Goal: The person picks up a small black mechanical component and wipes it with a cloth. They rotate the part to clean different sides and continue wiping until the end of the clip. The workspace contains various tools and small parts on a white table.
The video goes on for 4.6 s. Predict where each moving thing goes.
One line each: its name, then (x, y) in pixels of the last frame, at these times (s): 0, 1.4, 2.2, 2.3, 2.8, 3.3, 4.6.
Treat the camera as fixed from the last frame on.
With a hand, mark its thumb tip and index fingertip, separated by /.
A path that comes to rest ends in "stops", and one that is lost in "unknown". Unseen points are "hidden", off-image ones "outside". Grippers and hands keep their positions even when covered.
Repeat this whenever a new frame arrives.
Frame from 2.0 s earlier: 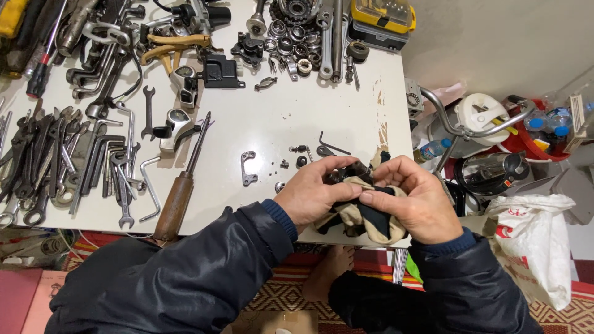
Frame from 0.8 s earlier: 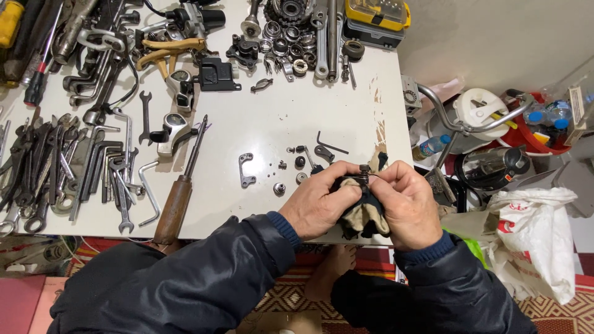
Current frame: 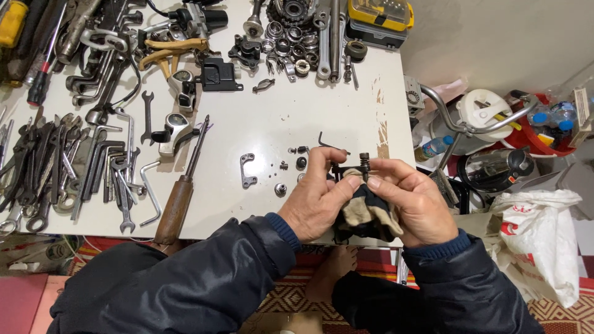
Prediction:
small black brake caliper: (353, 173) (357, 178) (352, 174) (353, 173) (354, 177) (353, 180) (327, 165)
black and beige striped cloth: (368, 212) (363, 219) (360, 221) (361, 221) (358, 220) (360, 221) (366, 199)
left hand: (353, 180)/(346, 158) (348, 179)/(337, 178) (343, 176)/(335, 177) (343, 176)/(336, 176) (340, 169)/(331, 172) (349, 189)/(345, 171) (313, 146)/(326, 156)
right hand: (374, 178)/(372, 165) (360, 194)/(362, 175) (361, 195)/(362, 173) (360, 194)/(361, 173) (353, 191)/(357, 184) (360, 199)/(359, 179) (391, 166)/(395, 152)

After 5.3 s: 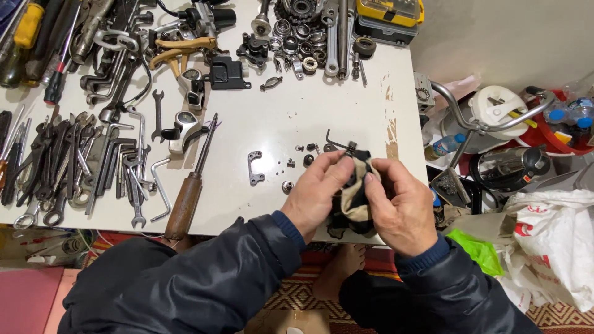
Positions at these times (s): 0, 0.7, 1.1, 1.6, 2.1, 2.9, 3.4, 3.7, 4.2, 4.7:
small black brake caliper: (347, 162) (341, 164) (352, 172) (351, 176) (355, 178) (351, 173) (352, 175) (355, 179) stops
black and beige striped cloth: (356, 197) (366, 206) (361, 214) (376, 227) (371, 225) (368, 223) (363, 222) (367, 224) stops
left hand: (349, 157)/(352, 156) (321, 154)/(332, 146) (344, 159)/(343, 150) (373, 204)/(347, 159) (367, 194)/(354, 162) (352, 186)/(354, 163) (350, 183)/(357, 165) (359, 194)/(359, 166) (358, 190)/(360, 170) (354, 191)/(360, 172)
right hand: (367, 177)/(364, 166) (378, 178)/(379, 167) (360, 192)/(363, 179) (375, 198)/(370, 193) (372, 193)/(369, 188) (366, 196)/(367, 178) (360, 194)/(368, 168) (366, 194)/(374, 177) (365, 200)/(369, 188) (363, 196)/(366, 194)

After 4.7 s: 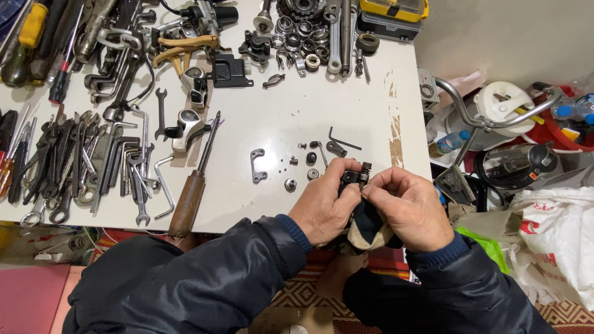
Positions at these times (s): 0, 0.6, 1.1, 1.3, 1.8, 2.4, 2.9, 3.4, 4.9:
small black brake caliper: (355, 177) (356, 177) (353, 172) (350, 170) (348, 167) (353, 181) (350, 180) (356, 189) (362, 192)
black and beige striped cloth: (367, 225) (369, 219) (368, 215) (368, 214) (384, 179) (367, 190) (374, 184) (383, 203) (381, 219)
left hand: (356, 188)/(362, 168) (358, 180)/(363, 168) (357, 177)/(359, 168) (353, 175)/(356, 165) (353, 178)/(349, 155) (364, 192)/(359, 166) (363, 192)/(356, 160) (361, 201)/(360, 170) (358, 202)/(364, 183)
right hand: (365, 193)/(368, 191) (371, 185)/(373, 185) (379, 183)/(383, 181) (383, 180)/(387, 177) (425, 150)/(422, 148) (369, 183)/(373, 168) (390, 165)/(389, 153) (384, 185)/(378, 164) (385, 195)/(380, 186)

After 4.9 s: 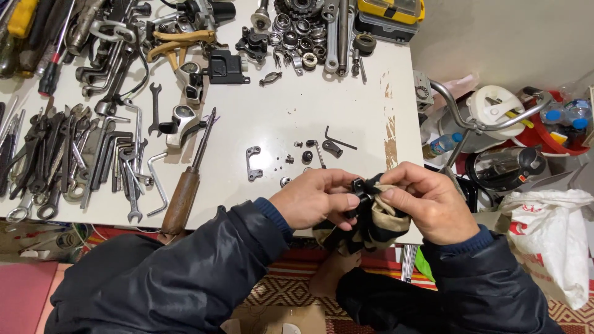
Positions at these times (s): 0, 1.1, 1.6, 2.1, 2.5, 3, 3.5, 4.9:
small black brake caliper: (357, 191) (355, 180) (357, 180) (357, 181) (352, 179) (349, 192) (344, 184) (341, 166)
black and beige striped cloth: (376, 218) (373, 213) (371, 217) (373, 218) (367, 219) (370, 211) (369, 210) (363, 209)
left hand: (353, 201)/(359, 182) (356, 185)/(359, 170) (356, 186)/(361, 167) (358, 189)/(360, 172) (352, 185)/(355, 179) (347, 175)/(350, 180) (343, 166)/(346, 172) (343, 156)/(337, 151)
right hand: (380, 194)/(375, 185) (378, 182)/(372, 175) (377, 186)/(376, 181) (376, 185)/(373, 181) (374, 191)/(373, 183) (382, 181)/(382, 166) (388, 172)/(386, 160) (383, 180)/(381, 166)

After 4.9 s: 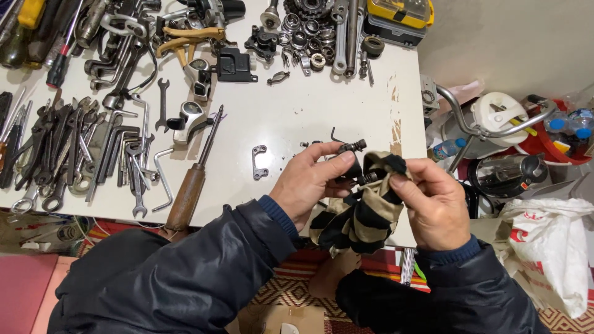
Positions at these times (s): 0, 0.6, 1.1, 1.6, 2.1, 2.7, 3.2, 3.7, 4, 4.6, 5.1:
black and beige striped cloth: (369, 210) (372, 206) (373, 203) (361, 208) (369, 200) (354, 209) (361, 208) (355, 209) (360, 209) (358, 212) (362, 218)
left hand: (352, 155)/(345, 151) (356, 162)/(343, 146) (351, 159)/(342, 154) (359, 167)/(347, 160) (348, 158)/(341, 152) (350, 155)/(344, 152) (352, 167)/(341, 153) (347, 164)/(339, 150) (347, 173)/(339, 155) (335, 165)/(338, 155) (345, 174)/(343, 168)
right hand: (390, 181)/(389, 167) (395, 171)/(396, 160) (396, 165)/(400, 153) (376, 176)/(376, 167) (400, 162)/(404, 151) (361, 186)/(362, 178) (372, 175)/(382, 158) (359, 183)/(363, 165) (369, 173)/(375, 158) (361, 185)/(370, 162) (373, 188)/(374, 176)

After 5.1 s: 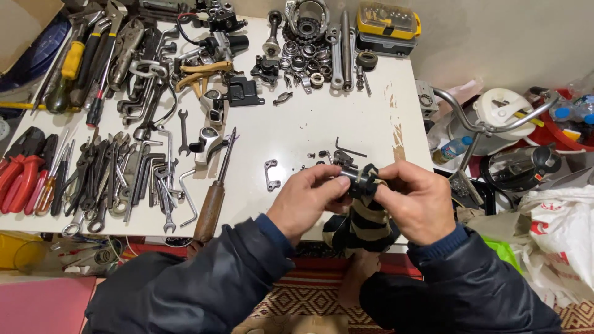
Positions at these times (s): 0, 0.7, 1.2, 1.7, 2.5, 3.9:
small black brake caliper: (354, 179) (359, 169) (356, 172) (355, 194) (330, 164) (341, 169)
black and beige striped cloth: (366, 219) (368, 216) (368, 221) (374, 227) (378, 214) (350, 224)
left hand: (345, 179)/(345, 174) (353, 182)/(347, 160) (354, 185)/(346, 156) (346, 183)/(351, 191) (350, 179)/(333, 149) (328, 164)/(335, 154)
right hand: (373, 189)/(373, 178) (375, 174)/(381, 163) (385, 189)/(376, 174) (382, 202)/(367, 195) (407, 182)/(396, 160) (358, 197)/(349, 179)

